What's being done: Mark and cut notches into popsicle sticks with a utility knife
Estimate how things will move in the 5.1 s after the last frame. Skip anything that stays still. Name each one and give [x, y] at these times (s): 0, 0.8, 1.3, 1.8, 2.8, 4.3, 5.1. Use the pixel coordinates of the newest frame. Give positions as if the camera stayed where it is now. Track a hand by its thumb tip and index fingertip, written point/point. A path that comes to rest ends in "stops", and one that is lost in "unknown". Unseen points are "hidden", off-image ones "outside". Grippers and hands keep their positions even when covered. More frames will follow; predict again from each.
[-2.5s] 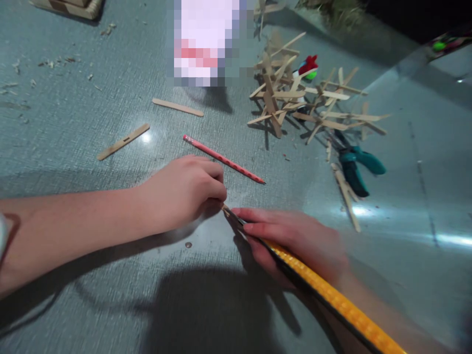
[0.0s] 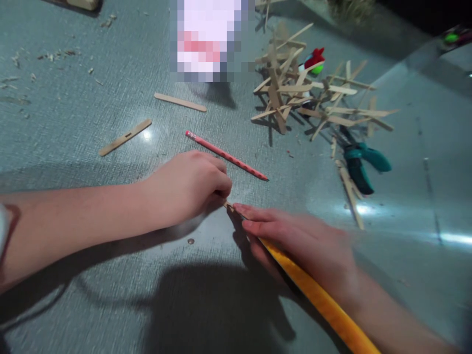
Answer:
yellow and black utility knife: [301, 278] [302, 282] [304, 283] [321, 275] [307, 277] hidden [359, 265]
left hand: [218, 196]/[218, 207] [219, 199]/[219, 205] [217, 197]/[217, 206] [219, 198]/[218, 207] [220, 197]/[218, 205] [224, 200]/[217, 206] [224, 204]/[219, 210]
right hand: [249, 237]/[233, 231] [252, 233]/[228, 219] [250, 235]/[229, 241] [254, 235]/[240, 234] [253, 239]/[239, 231] unknown

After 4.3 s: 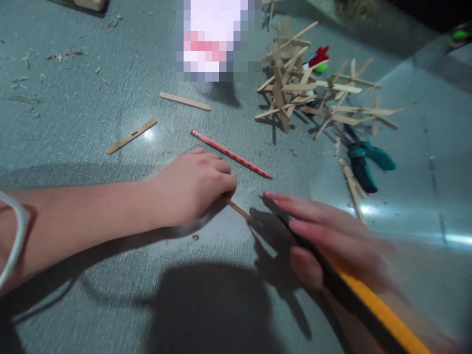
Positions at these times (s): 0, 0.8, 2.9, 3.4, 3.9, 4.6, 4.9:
yellow and black utility knife: hidden [363, 260] hidden [344, 259] [323, 253] stops
wooden popsicle stick: [232, 205] [229, 207] hidden [221, 213] stops
left hand: [228, 196]/[222, 203] [229, 201]/[223, 207] [233, 226]/[230, 220] [237, 234]/[238, 194] [232, 228]/[241, 192] stops

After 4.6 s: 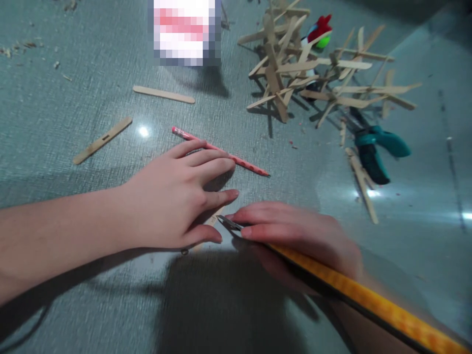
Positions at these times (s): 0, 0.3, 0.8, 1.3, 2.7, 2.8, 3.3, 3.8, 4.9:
yellow and black utility knife: [326, 278] [324, 278] [316, 282] [316, 283] [319, 285] [335, 276] [316, 281] [311, 284] [305, 289]
left hand: [225, 238]/[236, 197] [226, 237]/[236, 196] [225, 234]/[237, 198] [224, 230]/[236, 198] [223, 231]/[234, 197] [222, 233]/[234, 196] [222, 232]/[235, 197] [222, 229]/[233, 198] [222, 234]/[236, 196]
right hand: [249, 238]/[242, 244] [248, 240]/[241, 246] [246, 243]/[238, 253] [245, 246]/[235, 254] [248, 243]/[241, 252] [249, 237]/[247, 250] [243, 241]/[236, 248] [245, 246]/[233, 257] [242, 251]/[238, 261]

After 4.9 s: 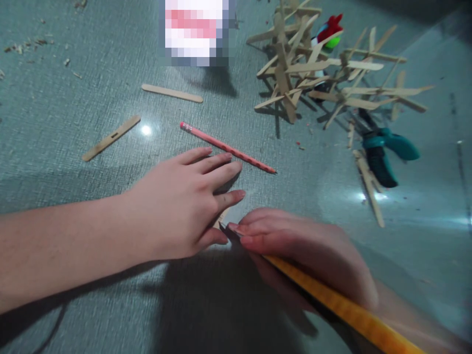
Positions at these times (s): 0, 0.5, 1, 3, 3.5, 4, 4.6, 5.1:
yellow and black utility knife: [316, 289] [335, 289] [320, 288] [380, 239] [397, 236] [376, 283] [324, 277] [312, 282]
wooden popsicle stick: [219, 221] [219, 221] [219, 221] [220, 224] [222, 241] [216, 214] stops
left hand: [228, 233]/[242, 195] [227, 231]/[241, 196] [229, 231]/[242, 196] [221, 209]/[225, 212] [224, 239]/[233, 250] [224, 227]/[245, 196] [219, 227]/[246, 193] [220, 225]/[247, 194]
right hand: [249, 250]/[246, 260] [252, 242]/[253, 254] [250, 250]/[239, 260] [314, 211]/[324, 206] [332, 200]/[343, 195] [276, 238]/[277, 238] [252, 236]/[241, 237] [248, 245]/[242, 243]

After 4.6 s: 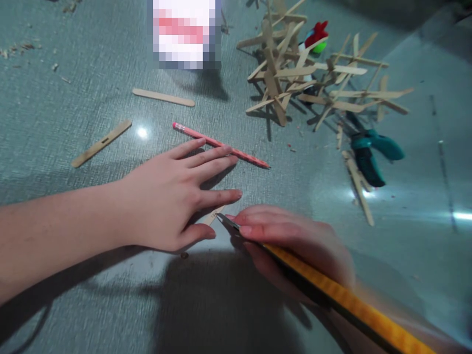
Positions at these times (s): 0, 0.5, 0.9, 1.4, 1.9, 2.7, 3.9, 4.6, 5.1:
yellow and black utility knife: [313, 280] [302, 285] [311, 283] [302, 287] [306, 287] [310, 288] [307, 290] [313, 291] [314, 293]
right hand: [245, 239]/[233, 242] [241, 249]/[234, 248] [246, 240]/[239, 246] [241, 239]/[233, 249] [242, 242]/[233, 248] [242, 245]/[240, 255] [240, 243]/[233, 250] [242, 242]/[236, 252] unknown

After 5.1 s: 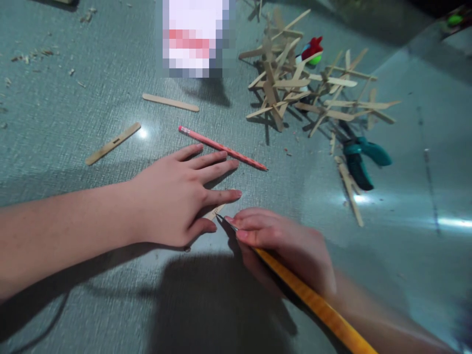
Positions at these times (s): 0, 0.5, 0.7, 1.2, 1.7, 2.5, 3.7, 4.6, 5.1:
yellow and black utility knife: [306, 280] [306, 281] [299, 281] [307, 282] [297, 284] [295, 284] [304, 283] [299, 285] [302, 287]

